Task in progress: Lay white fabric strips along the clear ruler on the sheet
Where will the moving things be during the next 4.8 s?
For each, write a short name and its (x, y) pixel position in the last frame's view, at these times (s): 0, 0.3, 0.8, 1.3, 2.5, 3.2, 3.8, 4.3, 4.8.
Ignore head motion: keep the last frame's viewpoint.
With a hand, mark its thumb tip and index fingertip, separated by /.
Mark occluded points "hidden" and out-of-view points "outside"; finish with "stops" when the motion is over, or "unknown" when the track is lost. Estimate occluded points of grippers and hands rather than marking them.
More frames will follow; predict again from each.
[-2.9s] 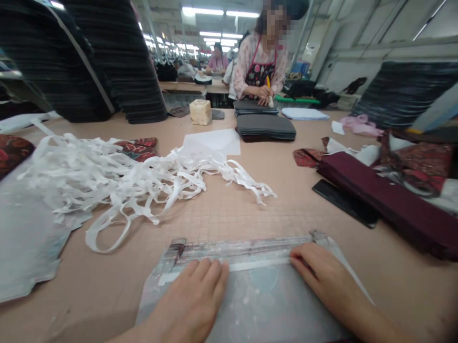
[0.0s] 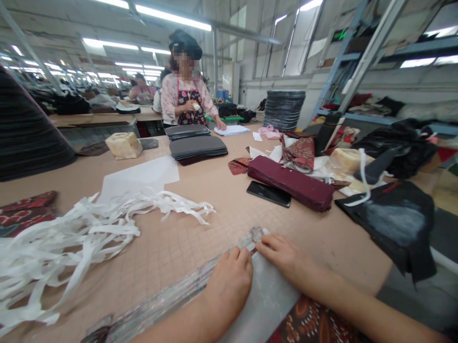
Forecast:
red patterned fabric sheet with grey backing: (263, 300) (250, 299) (218, 326) (216, 340) (218, 326) (215, 330) (213, 324) (210, 329) (226, 322)
left hand: (244, 268)/(250, 262) (203, 299)/(217, 286) outside outside outside outside outside outside outside
right hand: (268, 251)/(256, 249) (271, 251)/(257, 251) (243, 257)/(234, 270) (158, 322)/(148, 339) unknown

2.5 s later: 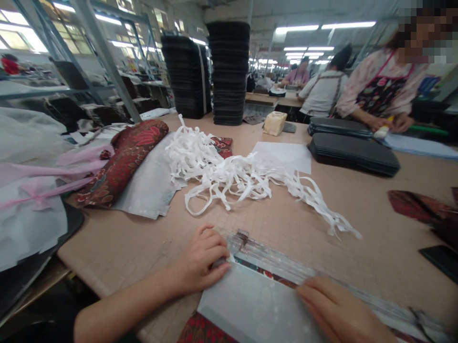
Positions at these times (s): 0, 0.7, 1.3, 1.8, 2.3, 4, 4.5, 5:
red patterned fabric sheet with grey backing: (276, 314) (267, 310) (264, 303) (264, 304) (311, 329) outside hidden hidden
left hand: (229, 261)/(230, 261) (227, 256)/(232, 247) (227, 259)/(230, 259) (229, 262)/(234, 258) (264, 268)/(253, 271) (317, 299)/(323, 303) unknown

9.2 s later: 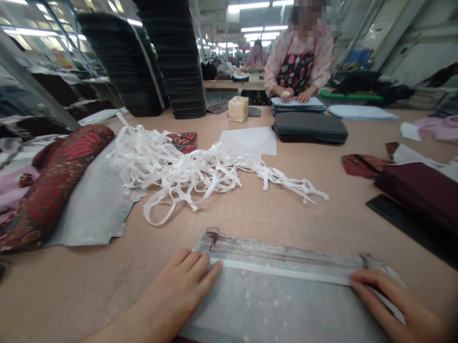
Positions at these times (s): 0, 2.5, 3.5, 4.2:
white fabric strip: (297, 274) (319, 274) (371, 281) hidden
red patterned fabric sheet with grey backing: (283, 307) (283, 307) (308, 306) (292, 298)
left hand: (201, 279)/(219, 268) (284, 276)/(287, 276) (349, 278)/(355, 282) (275, 272)/(291, 279)
right hand: (354, 286)/(351, 281) (421, 313)/(416, 324) (407, 297)/(379, 283) (403, 310)/(366, 282)

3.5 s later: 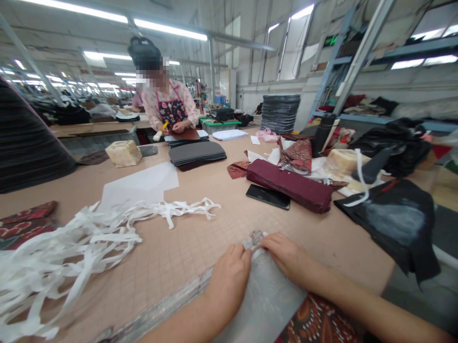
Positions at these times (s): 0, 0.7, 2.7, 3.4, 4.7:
red patterned fabric sheet with grey backing: (261, 300) (250, 307) (221, 337) (221, 342) (216, 331)
left hand: (245, 262)/(252, 261) (195, 314)/(213, 304) outside outside outside
right hand: (271, 249)/(260, 251) (272, 260)/(255, 256) unknown

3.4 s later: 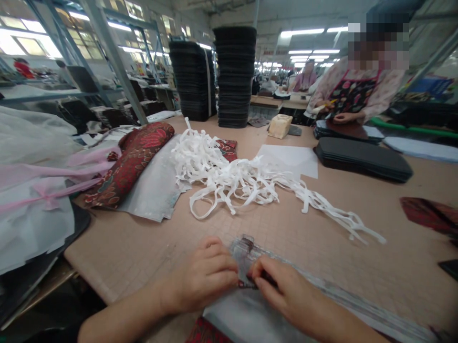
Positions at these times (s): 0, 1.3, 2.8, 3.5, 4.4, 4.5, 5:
red patterned fabric sheet with grey backing: (276, 326) (272, 315) outside outside outside outside outside
left hand: (233, 281)/(238, 286) (235, 271)/(240, 265) outside outside outside outside outside
right hand: (261, 281)/(255, 285) (250, 257)/(244, 262) outside outside outside outside outside

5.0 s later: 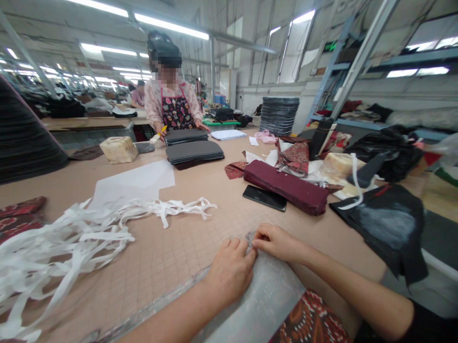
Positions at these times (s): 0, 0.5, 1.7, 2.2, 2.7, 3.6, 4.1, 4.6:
stack of grey-backed fabric sheets: hidden hidden (196, 340) (196, 340) (196, 340) (188, 335) (188, 322) (200, 287)
right hand: (255, 242)/(258, 246) (257, 240)/(256, 241) (256, 285)/(252, 292) (214, 295)/(211, 303) (207, 295)/(206, 309) unknown

